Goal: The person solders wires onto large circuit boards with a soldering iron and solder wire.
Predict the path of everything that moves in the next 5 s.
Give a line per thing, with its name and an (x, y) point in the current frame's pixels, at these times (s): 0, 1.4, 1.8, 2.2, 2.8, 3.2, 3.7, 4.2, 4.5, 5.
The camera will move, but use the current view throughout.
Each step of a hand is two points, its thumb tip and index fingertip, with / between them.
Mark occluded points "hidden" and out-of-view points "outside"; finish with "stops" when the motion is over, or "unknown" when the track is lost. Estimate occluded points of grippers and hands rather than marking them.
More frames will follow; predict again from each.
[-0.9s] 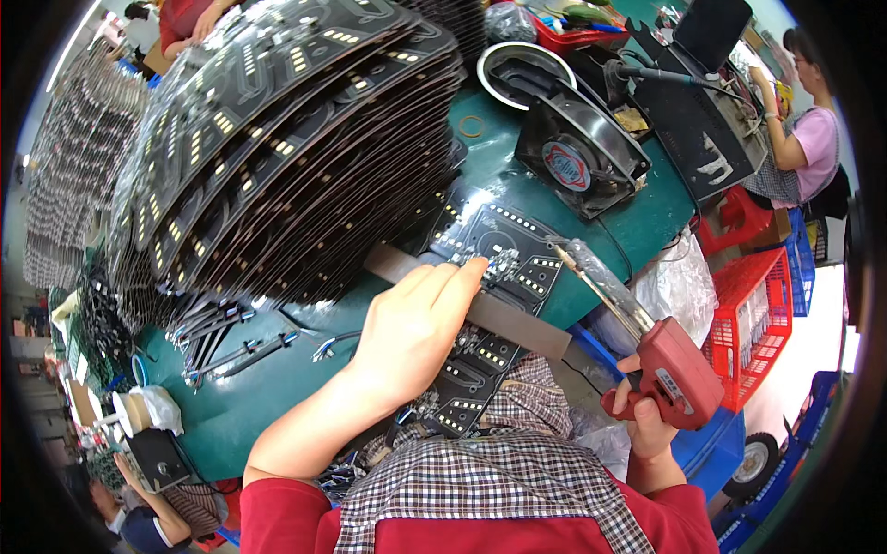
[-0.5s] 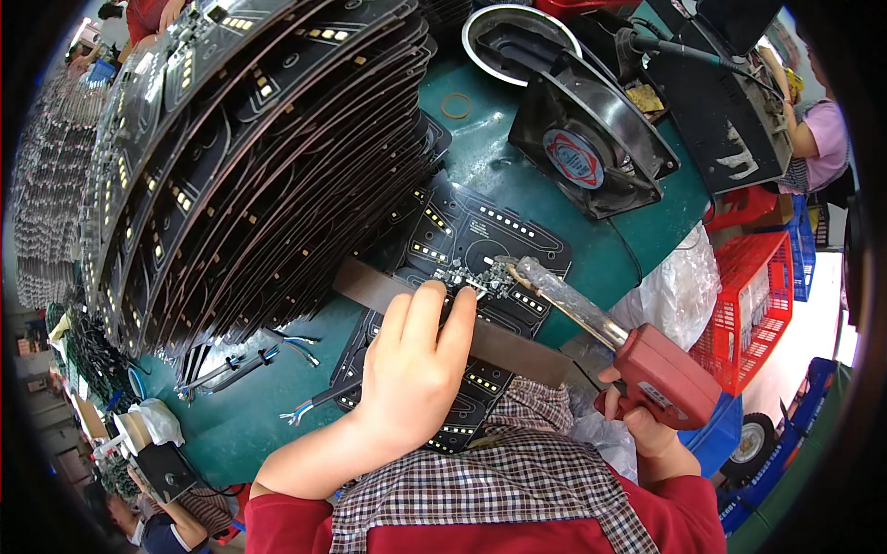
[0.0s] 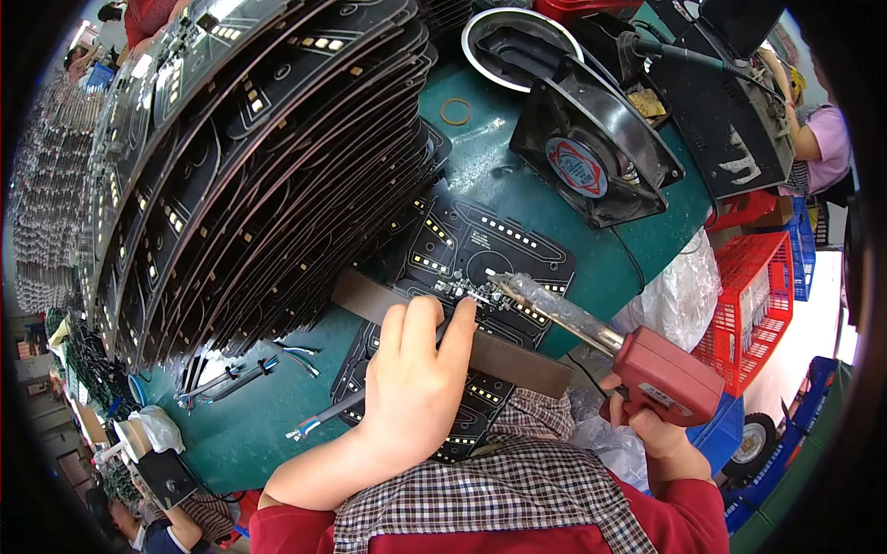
red soldering gun: (654, 368) (633, 384) (630, 384) (621, 390) (627, 388) (620, 392) (633, 395) (623, 397) (614, 403) (660, 403)
black cable with colored wire ends: (353, 400) (361, 408) (364, 419) (365, 419) (369, 418) (372, 421) (353, 430) (365, 422) (368, 423) (350, 445)
left hand: (457, 338)/(465, 303) (451, 351)/(461, 302) (456, 353)/(466, 303) (457, 353)/(466, 304) (462, 350)/(471, 306) (463, 348)/(470, 307) (459, 359)/(475, 308) (467, 354)/(478, 310) (470, 353)/(479, 309) (448, 363)/(462, 309)
right hand: (629, 424)/(619, 351) (589, 437)/(597, 379) (596, 433)/(598, 373) (580, 430)/(603, 361) (587, 437)/(598, 377) (577, 439)/(590, 388) (587, 437)/(592, 402) (582, 439)/(593, 389) (573, 432)/(598, 375) (569, 434)/(622, 393)

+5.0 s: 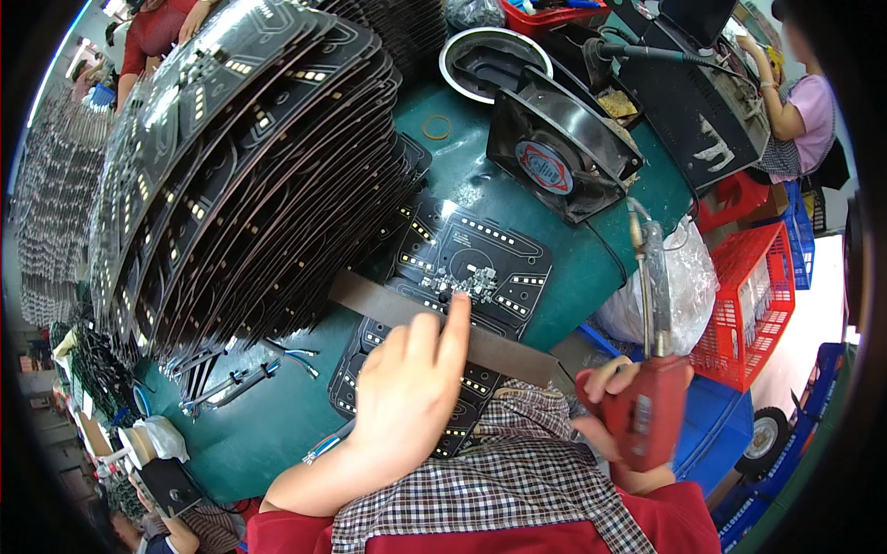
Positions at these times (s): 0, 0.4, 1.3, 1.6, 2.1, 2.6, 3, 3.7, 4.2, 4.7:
red soldering gun: (654, 395) (594, 365) (592, 387) (615, 414) (621, 483) (630, 503) (650, 477) (610, 468) (654, 432) (629, 342)
flat brown metal bar: (443, 330) (463, 330) (474, 361) (473, 377) (443, 485) (428, 472) (452, 448) (437, 478) (488, 434) (489, 313)
black LED circuit board: (446, 316) (446, 316) (454, 325) (462, 335) (238, 394) (192, 485) (311, 486) hidden hidden hidden
black cable with colored wire ends: (344, 434) (433, 344) (410, 377) (407, 403) (299, 539) (229, 539) hidden hidden hidden hidden
left hand: (439, 358)/(451, 305) (423, 338)/(405, 274) (481, 279)/(437, 222) (468, 270)/(433, 248) (103, 383)/(94, 388) (158, 542)/(149, 534) (264, 522)/(263, 516) (336, 492)/(321, 473) (409, 428)/(429, 408) (413, 298)/(441, 275)
right hand: (563, 430)/(614, 386) (515, 375)/(619, 351) (522, 384)/(626, 386) (525, 414)/(584, 394) (517, 483)/(569, 463) (538, 490)/(610, 442) (561, 461)/(617, 420) (520, 473)/(558, 451) (549, 448)/(599, 416) (546, 345)/(650, 309)

